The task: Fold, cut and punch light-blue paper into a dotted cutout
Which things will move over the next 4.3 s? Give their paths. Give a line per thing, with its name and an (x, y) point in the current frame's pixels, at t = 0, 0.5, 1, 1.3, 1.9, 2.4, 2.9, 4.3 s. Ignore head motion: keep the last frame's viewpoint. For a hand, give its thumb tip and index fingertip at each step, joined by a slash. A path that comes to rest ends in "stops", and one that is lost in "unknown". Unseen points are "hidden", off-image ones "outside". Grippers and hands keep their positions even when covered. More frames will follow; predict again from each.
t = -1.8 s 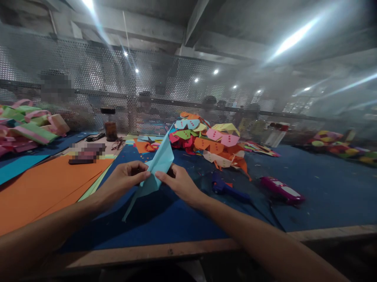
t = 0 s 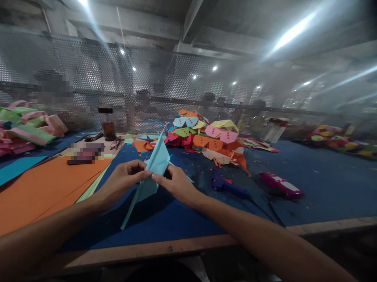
left hand: (155, 172)/(149, 174) (155, 173)/(147, 175) (155, 173)/(145, 176) (153, 172)/(143, 175) (153, 172)/(141, 174) (153, 174)/(142, 175) (152, 171)/(140, 174) (151, 171)/(140, 172)
right hand: (151, 175)/(152, 173) (150, 176)/(151, 175) (152, 174)/(152, 178) (153, 173)/(158, 183) (156, 167)/(161, 180) (159, 164)/(163, 178) (152, 172)/(163, 184) (146, 187)/(153, 191)

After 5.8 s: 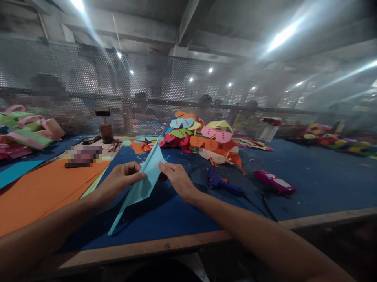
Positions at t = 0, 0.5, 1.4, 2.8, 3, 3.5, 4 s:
right hand: (158, 160)/(161, 179) (156, 162)/(160, 182) (140, 194)/(150, 194) (154, 170)/(156, 181) (155, 171)/(158, 180) (157, 168)/(159, 179) (158, 167)/(159, 178)

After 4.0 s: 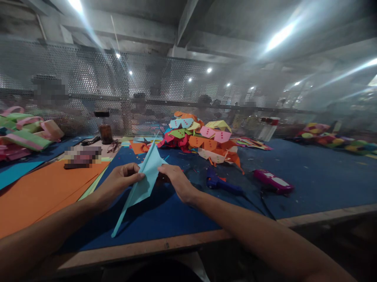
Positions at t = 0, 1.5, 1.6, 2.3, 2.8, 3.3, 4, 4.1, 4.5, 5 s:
right hand: (157, 167)/(158, 178) (155, 174)/(156, 184) (154, 175)/(156, 184) (152, 180)/(153, 189) (151, 183)/(154, 192) (151, 184)/(154, 193) (149, 188)/(149, 197) (149, 189)/(148, 197) (150, 190)/(149, 194) (149, 195)/(150, 195)

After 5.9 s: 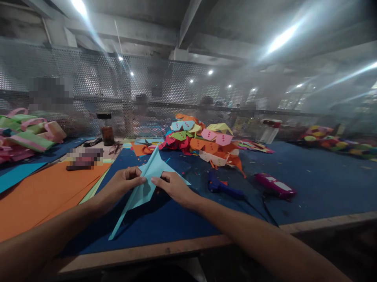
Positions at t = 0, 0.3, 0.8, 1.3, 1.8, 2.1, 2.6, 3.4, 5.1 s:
red and yellow scissors: (145, 147) (145, 147) (145, 147) (145, 147) (145, 147) (145, 147) (145, 147) (145, 147) (170, 105)
right hand: (147, 178)/(153, 186) (148, 178)/(153, 187) (151, 179)/(157, 190) (153, 182)/(159, 196) (154, 184)/(159, 196) (154, 183)/(159, 196) (154, 185)/(159, 197) (168, 159)/(166, 165) (170, 98)/(167, 111)

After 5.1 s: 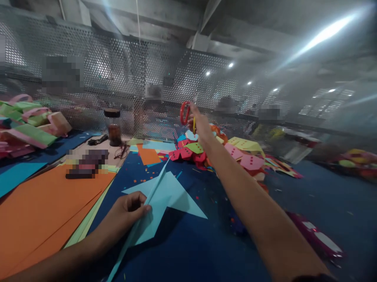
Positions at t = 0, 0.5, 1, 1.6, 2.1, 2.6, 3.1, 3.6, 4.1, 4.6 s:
folded light-blue paper: (153, 204) (152, 203) (147, 190) (143, 187) (147, 188) (148, 190) stops
red and yellow scissors: (191, 111) (196, 172) (193, 207) (194, 215) (190, 222) (187, 223) stops
left hand: (156, 206)/(144, 209) (156, 209)/(143, 211) (147, 192)/(143, 191) (143, 184)/(136, 182) (145, 188)/(136, 185) (147, 190)/(137, 185) stops
right hand: (193, 103)/(185, 116) (194, 172)/(188, 179) (186, 220)/(184, 212) (186, 231)/(190, 228) (183, 244)/(191, 235) (183, 250)/(190, 238) (184, 248)/(189, 242) (184, 245)/(189, 241) stops

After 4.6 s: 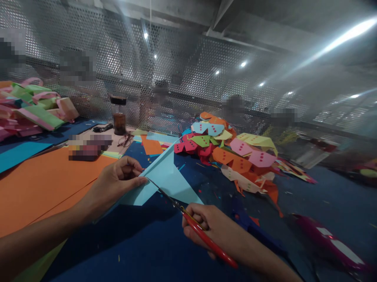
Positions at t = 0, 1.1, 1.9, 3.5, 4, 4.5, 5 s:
folded light-blue paper: (150, 177) (150, 177) (150, 177) (149, 178) (139, 161) (154, 185) (157, 190)
red and yellow scissors: (185, 213) (185, 214) (185, 214) (184, 215) (212, 212) (157, 145) (153, 144)
left hand: (150, 177)/(140, 172) (150, 178)/(140, 171) (149, 176)/(141, 172) (150, 178)/(143, 172) (141, 162)/(133, 157) (154, 187)/(147, 178) (156, 193)/(148, 183)
right hand: (184, 231)/(188, 231) (184, 233)/(188, 231) (190, 231)/(191, 230) (184, 233)/(188, 233) (202, 213)/(213, 219) (161, 153)/(165, 149) (163, 144)/(164, 144)

